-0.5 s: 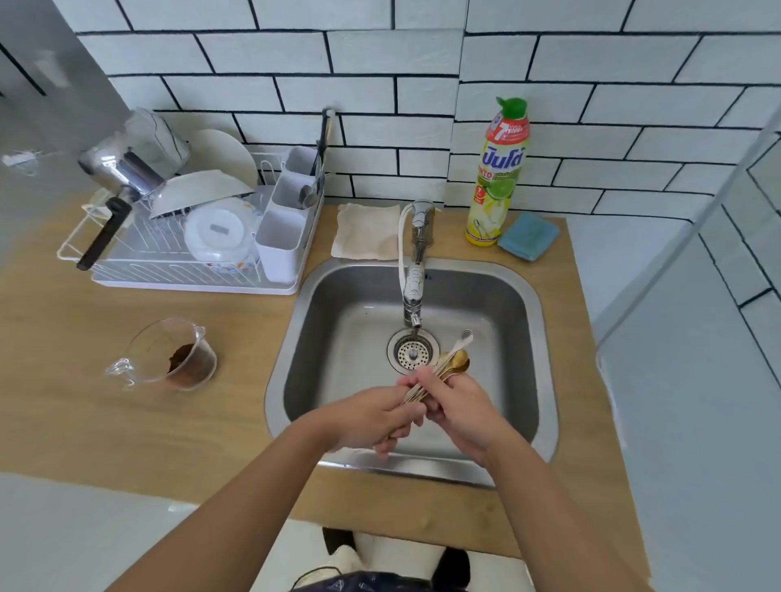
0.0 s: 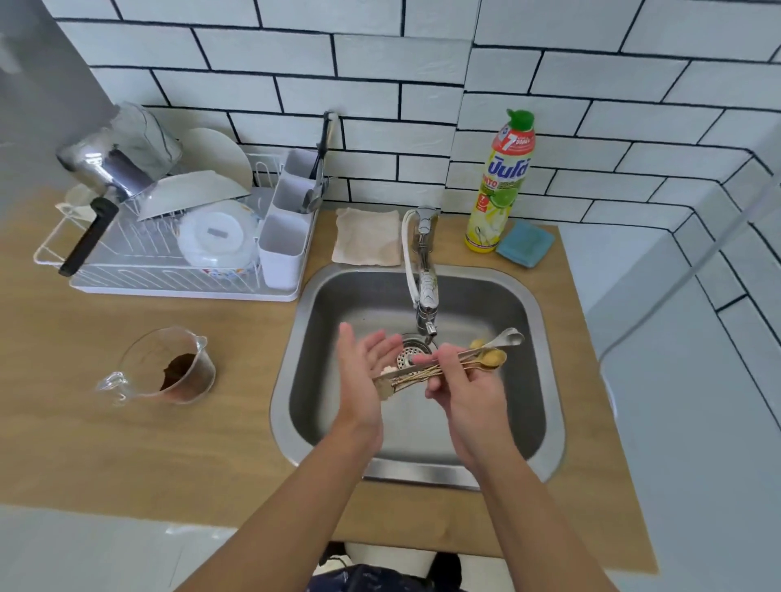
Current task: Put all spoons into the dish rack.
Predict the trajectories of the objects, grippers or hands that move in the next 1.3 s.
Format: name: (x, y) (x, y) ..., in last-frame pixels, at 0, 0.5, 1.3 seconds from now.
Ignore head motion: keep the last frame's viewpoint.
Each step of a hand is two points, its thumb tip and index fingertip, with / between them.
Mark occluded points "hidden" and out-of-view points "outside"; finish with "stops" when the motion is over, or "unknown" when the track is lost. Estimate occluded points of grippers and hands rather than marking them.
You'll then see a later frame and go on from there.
bunch of gold and silver spoons: (447, 364) (415, 284) (305, 219)
left hand: (344, 327)/(390, 332) (280, 286)/(312, 274) (236, 193)/(261, 197)
right hand: (441, 345)/(422, 353) (401, 266)/(388, 278) (286, 226)/(298, 223)

